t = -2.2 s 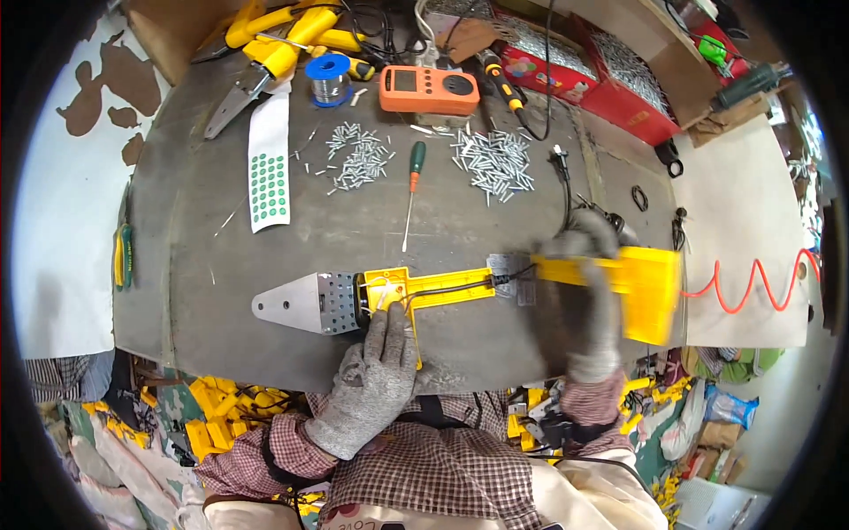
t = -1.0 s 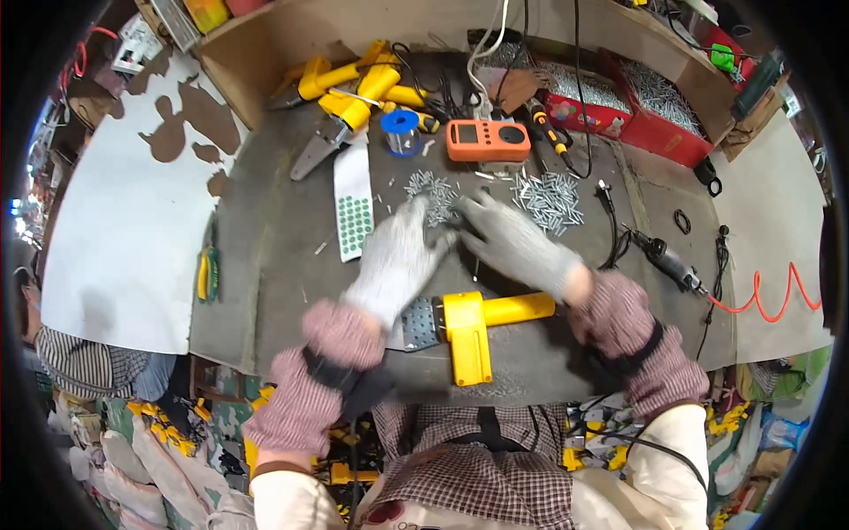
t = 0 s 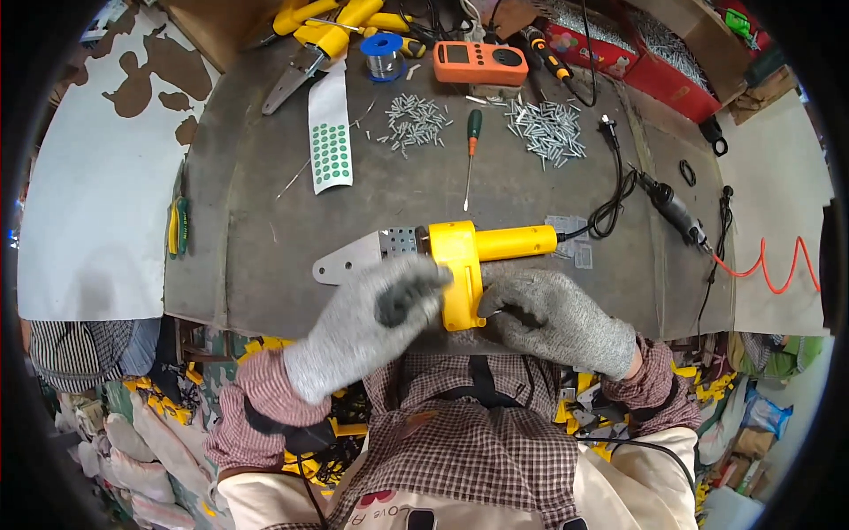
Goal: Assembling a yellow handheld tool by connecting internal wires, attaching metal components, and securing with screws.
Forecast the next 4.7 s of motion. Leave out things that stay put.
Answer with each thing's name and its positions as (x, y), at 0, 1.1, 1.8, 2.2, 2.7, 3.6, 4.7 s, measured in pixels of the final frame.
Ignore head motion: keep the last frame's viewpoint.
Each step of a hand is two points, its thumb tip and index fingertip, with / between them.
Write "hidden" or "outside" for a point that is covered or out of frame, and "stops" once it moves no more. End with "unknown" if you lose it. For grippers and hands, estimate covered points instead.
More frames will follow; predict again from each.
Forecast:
yellow tool with metal plate and cord: (424, 242) (424, 242) (424, 242) (424, 242) (437, 244) (432, 239) (401, 241)
yellow plastic housing cover: (460, 258) (460, 258) (460, 258) (460, 258) (482, 248) (456, 243) (460, 319)
silver pneumatic screwdriver: (674, 212) (674, 212) (674, 212) (674, 212) (674, 212) (674, 212) (696, 188)
left hand: (427, 295)/(440, 277) (395, 138)/(396, 120) (522, 243)/(530, 226) (521, 266)/(532, 234) (432, 157)/(444, 143) (444, 262)/(461, 203) (521, 261)/(535, 230)
right hand: (499, 324)/(492, 311) (422, 116)/(419, 105) (535, 267)/(535, 247) (535, 279)/(535, 260) (531, 269)/(527, 235) (530, 269)/(530, 237) (680, 205)/(688, 186)

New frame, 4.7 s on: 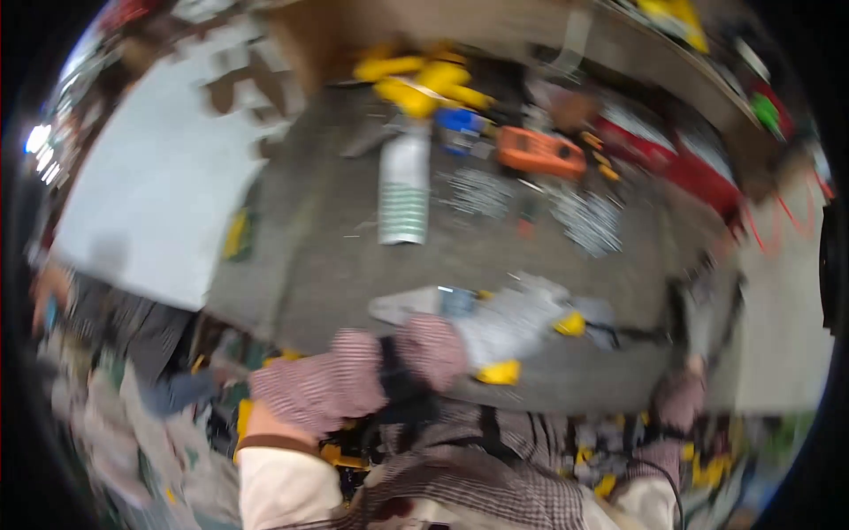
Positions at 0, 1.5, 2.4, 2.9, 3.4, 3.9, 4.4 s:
yellow plastic housing cover: (501, 370) (525, 326) (526, 319) (465, 366) stops
silver pneumatic screwdriver: (703, 281) (658, 315) (665, 312) (580, 417) (702, 475) (570, 422) (584, 424)
left hand: (545, 334)/(560, 310) (547, 342)/(558, 311) (550, 347)/(555, 313) (564, 334)/(555, 311) (554, 335)/(556, 315) stops
right hand: (688, 296)/(697, 279) (659, 347)/(646, 290) (691, 326)/(688, 281) (558, 462)/(533, 384) (702, 504)/(720, 463) (531, 475)/(552, 391) (539, 467)/(544, 390)

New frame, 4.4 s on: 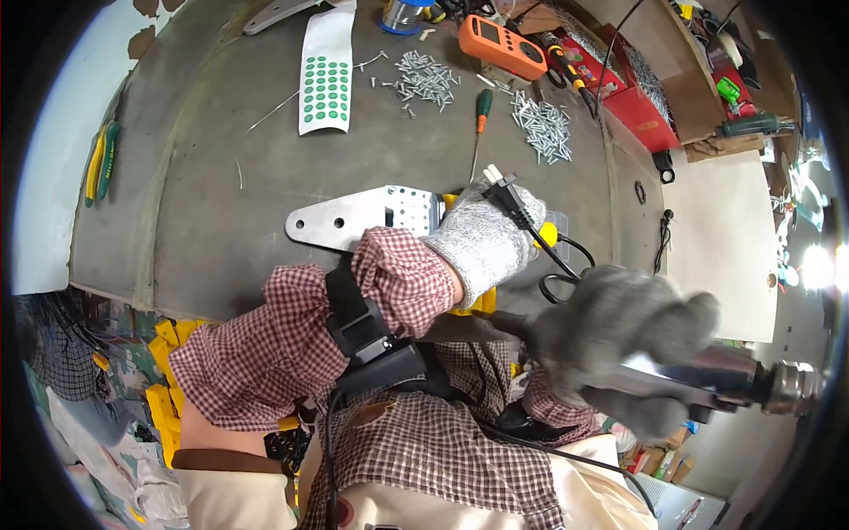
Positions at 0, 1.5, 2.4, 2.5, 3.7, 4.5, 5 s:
yellow tool with metal plate and cord: (430, 212) (450, 228) (473, 259) (466, 255) (480, 253) (480, 253) (484, 260)
yellow plastic housing cover: (480, 302) (467, 256) (477, 262) (471, 249) hidden hidden hidden
silver pneumatic screwdriver: (657, 364) (646, 134) (636, 253) stops
left hand: (524, 244)/(520, 222) (464, 248)/(472, 186) (520, 190)/(492, 178) (510, 149)/(488, 148) (502, 165)/(512, 156) (503, 234)/(485, 229) (487, 287)/(487, 232)
right hand: (633, 431)/(666, 336) (705, 162)/(657, 98) (667, 145)/(668, 133) (683, 137)/(680, 122) (544, 167)/(540, 151) (530, 263)/(528, 250) (508, 274)/(503, 254)

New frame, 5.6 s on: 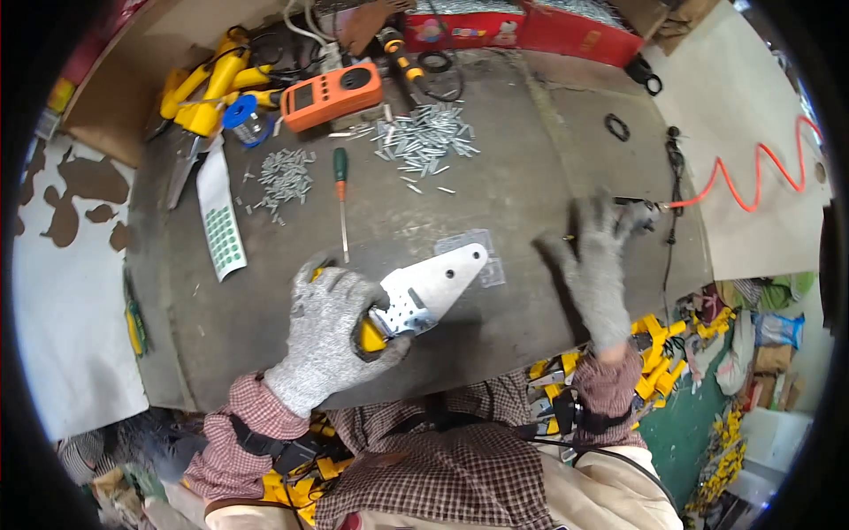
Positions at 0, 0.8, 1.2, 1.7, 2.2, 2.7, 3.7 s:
yellow tool with metal plate and cord: (385, 318) (394, 312) (390, 313) (389, 319) (390, 310) (390, 305) (373, 337)
silver pneumatic screwdriver: (631, 217) (526, 242) (512, 248) (502, 253) (505, 232) (512, 233) (499, 220)
left hand: (396, 341)/(380, 303) (402, 330)/(384, 290) (398, 333)/(384, 291) (411, 333)/(385, 294) (401, 316)/(387, 285) (381, 312)/(379, 290) (346, 387)/(315, 342)
right hand: (551, 233)/(570, 208) (551, 209)/(531, 184) (525, 222)/(514, 198) (513, 222)/(498, 206) (522, 205)/(511, 174) (513, 241)/(521, 196) (537, 213)/(508, 156)

